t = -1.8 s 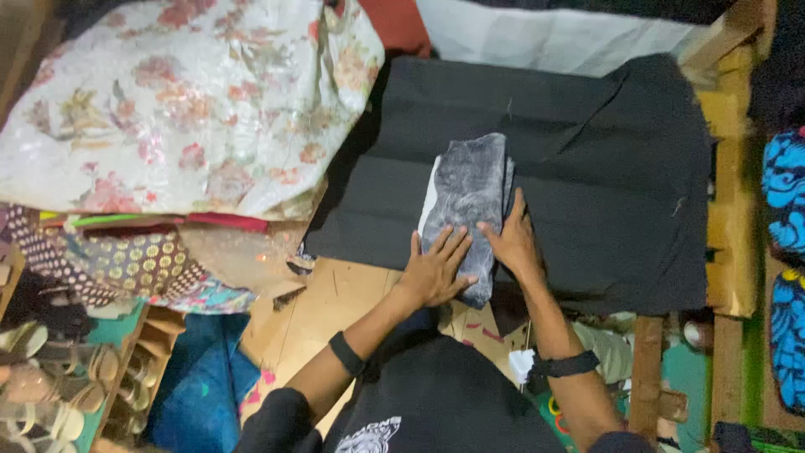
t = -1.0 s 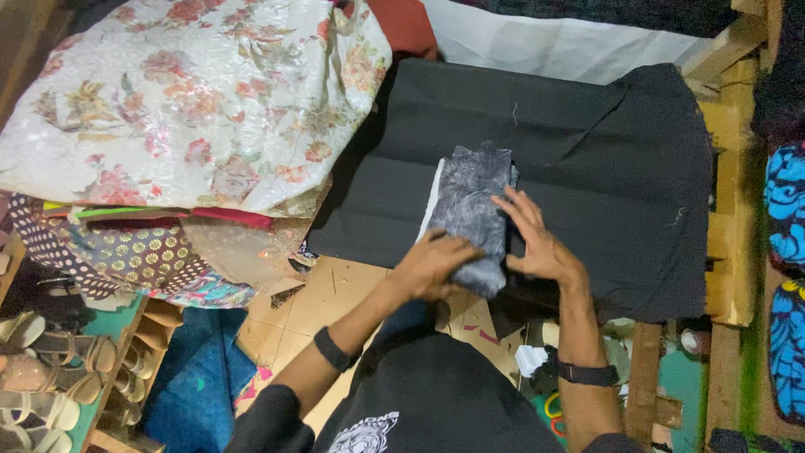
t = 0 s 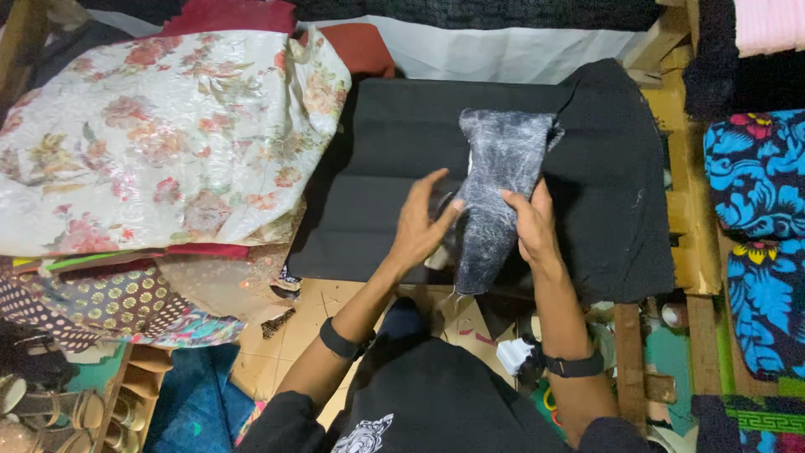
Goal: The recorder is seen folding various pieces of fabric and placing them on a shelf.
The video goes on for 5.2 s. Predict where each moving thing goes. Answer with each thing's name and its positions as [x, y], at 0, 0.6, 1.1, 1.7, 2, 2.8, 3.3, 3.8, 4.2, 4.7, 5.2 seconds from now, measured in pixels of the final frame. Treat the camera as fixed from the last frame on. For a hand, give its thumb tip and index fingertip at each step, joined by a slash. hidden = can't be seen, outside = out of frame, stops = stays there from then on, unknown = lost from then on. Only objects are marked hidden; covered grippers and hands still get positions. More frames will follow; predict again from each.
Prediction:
folded mottled grey fabric: [498, 191] [472, 213] [482, 223] [546, 230] [602, 301] outside outside outside outside outside outside
left hand: [455, 198]/[433, 165] [454, 213]/[458, 192] [469, 226]/[468, 203] [563, 262]/[567, 212] [617, 351]/[666, 294] outside outside outside outside outside outside/[379, 414]
right hand: [506, 192]/[510, 163] [478, 212]/[494, 173] [491, 203]/[505, 177] [602, 248]/[639, 232] [680, 349]/[731, 358] outside outside outside outside outside outside/[474, 447]

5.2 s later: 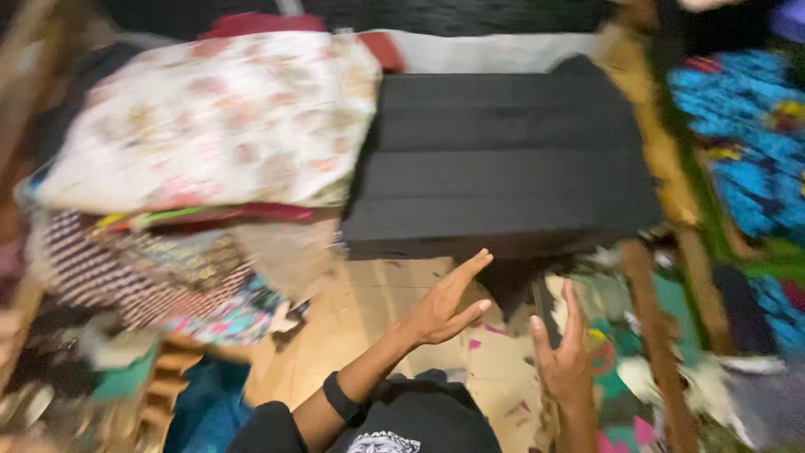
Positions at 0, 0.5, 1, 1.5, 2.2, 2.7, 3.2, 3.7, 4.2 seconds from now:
white floral satin fabric: [214, 123] [214, 123] [214, 123] [200, 78] [205, 95] [301, 102] [341, 160] [369, 105] [439, 132]
left hand: [486, 305]/[488, 257] [243, 249]/[221, 214] [198, 165]/[167, 140] [169, 128]/[132, 101] [181, 122]/[178, 109] [196, 172]/[201, 154] [246, 164]/[238, 125] [304, 85]/[290, 36] [376, 139]/[354, 102]
right hand: [536, 319]/[571, 283] [294, 221]/[300, 176] [210, 168]/[176, 118] [228, 82]/[200, 52] [184, 167]/[190, 74] [295, 98]/[295, 75] [329, 131]/[338, 107] [412, 150]/[425, 124] [485, 140]/[515, 129]

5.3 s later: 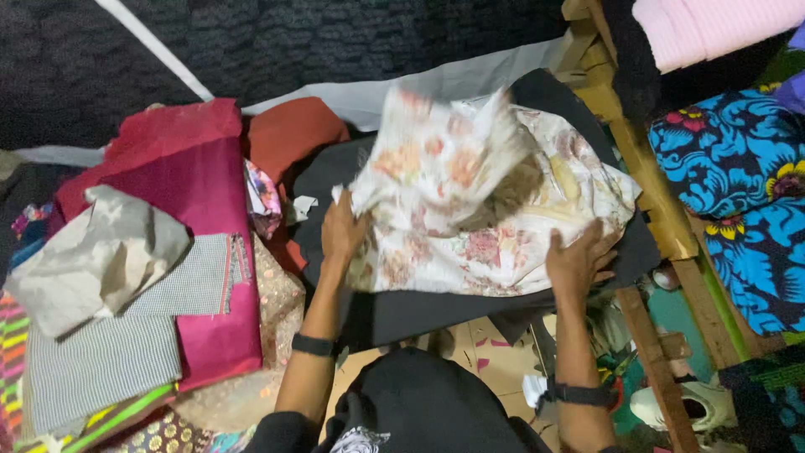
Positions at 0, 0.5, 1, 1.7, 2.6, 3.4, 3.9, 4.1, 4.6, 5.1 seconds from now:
white floral satin fabric: [484, 201] [461, 198] [436, 189] [449, 199] [417, 172] [416, 211] [419, 222] [423, 228] stops
left hand: [368, 215]/[352, 196] [408, 230]/[398, 194] [326, 208]/[291, 198] [355, 188]/[349, 159] [392, 213]/[391, 192] [360, 284]/[353, 279] [404, 233]/[405, 197] [402, 274]/[407, 262] [388, 246]/[392, 239] [407, 219]/[407, 206]
right hand: [556, 232]/[605, 220] [440, 223]/[471, 174] [376, 184]/[383, 122] [473, 197]/[492, 178] [512, 233]/[517, 216] [475, 214]/[495, 171] [454, 290]/[467, 280] [477, 240]/[475, 238] [484, 253]/[489, 239] [481, 227]/[472, 214]

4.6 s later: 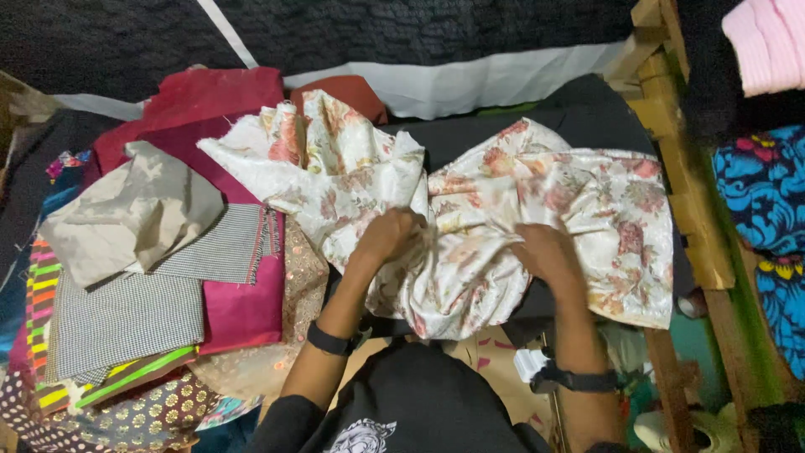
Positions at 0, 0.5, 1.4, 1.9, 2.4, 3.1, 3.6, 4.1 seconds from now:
white floral satin fabric: [453, 220] [453, 220] [471, 178] [465, 167] [471, 187] [463, 191] [435, 177] [464, 165]
left hand: [417, 235]/[422, 228] [437, 209]/[438, 195] [409, 185]/[412, 157] [348, 229]/[341, 211] [391, 269]/[373, 233] [387, 282]/[383, 254] [326, 199]/[299, 156] [323, 206]/[318, 193]
right hand: [515, 250]/[520, 236] [518, 225]/[509, 210] [482, 236]/[499, 181] [572, 223]/[604, 189] [421, 237]/[426, 228] [457, 225]/[446, 214] [429, 92]/[445, 20] [370, 207]/[353, 159]

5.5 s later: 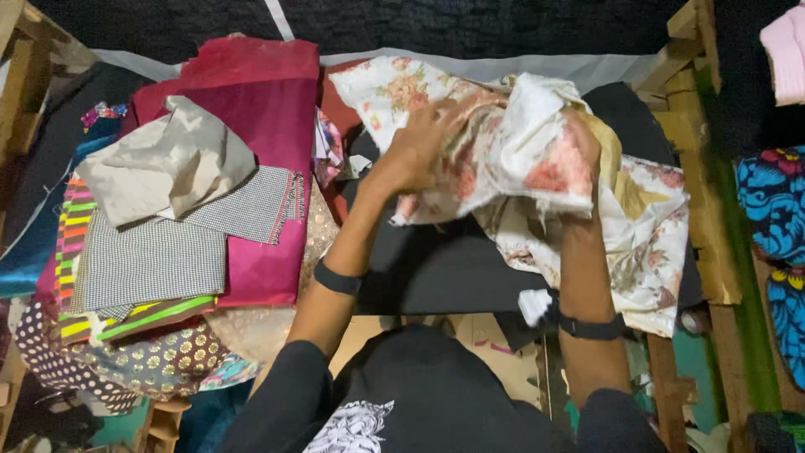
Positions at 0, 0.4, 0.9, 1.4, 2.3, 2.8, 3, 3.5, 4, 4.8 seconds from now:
white floral satin fabric: [522, 170] [524, 178] [514, 188] [544, 159] [444, 137] [450, 161] [450, 143] [449, 162] [461, 185] [438, 162]
left hand: [455, 168]/[461, 102] [398, 185]/[397, 171] [485, 262]/[499, 196] [397, 119]/[400, 98] [451, 172]/[446, 150] [456, 123]/[447, 97] [420, 195]/[420, 181] [428, 164]/[438, 140] [485, 244]/[489, 195] [444, 200]/[437, 186]
right hand: [473, 202]/[499, 133] [549, 246]/[611, 201] [551, 233]/[561, 213] [675, 232]/[687, 211] [515, 199]/[529, 162] [469, 222]/[469, 204] [513, 196]/[519, 171] [507, 217]/[507, 217] [560, 210]/[559, 192] [508, 229]/[526, 210]

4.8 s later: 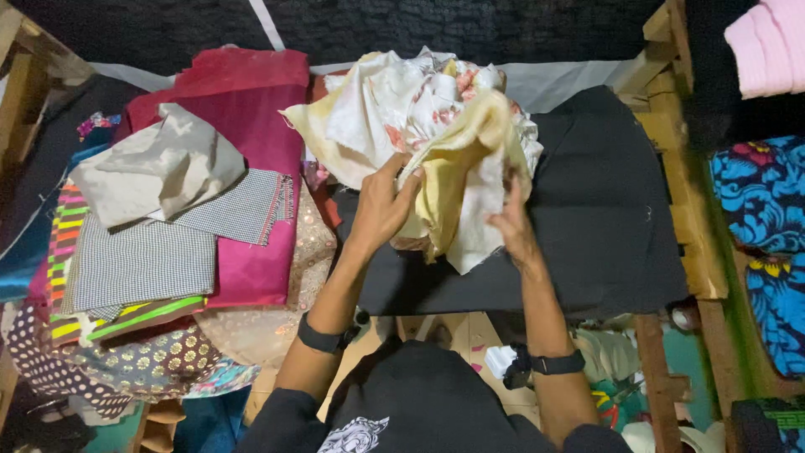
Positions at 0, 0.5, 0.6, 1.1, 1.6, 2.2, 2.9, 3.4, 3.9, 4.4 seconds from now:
white floral satin fabric: [421, 145] [422, 140] [420, 143] [423, 152] [424, 153] [444, 157] [436, 136] [511, 55] [507, 22] [481, 14]
left hand: [422, 175]/[417, 164] [459, 233]/[441, 184] [456, 242]/[439, 193] [440, 276]/[472, 272] [395, 213]/[398, 200] [422, 211]/[413, 188] [423, 125]/[419, 112] outside unknown
right hand: [491, 214]/[509, 196] [458, 222]/[451, 196] [459, 225]/[450, 196] [481, 246]/[476, 144] [512, 195]/[516, 176] [527, 221]/[521, 184] [475, 157]/[466, 152] [590, 39]/[595, 21] [582, 21]/[583, 16] outside

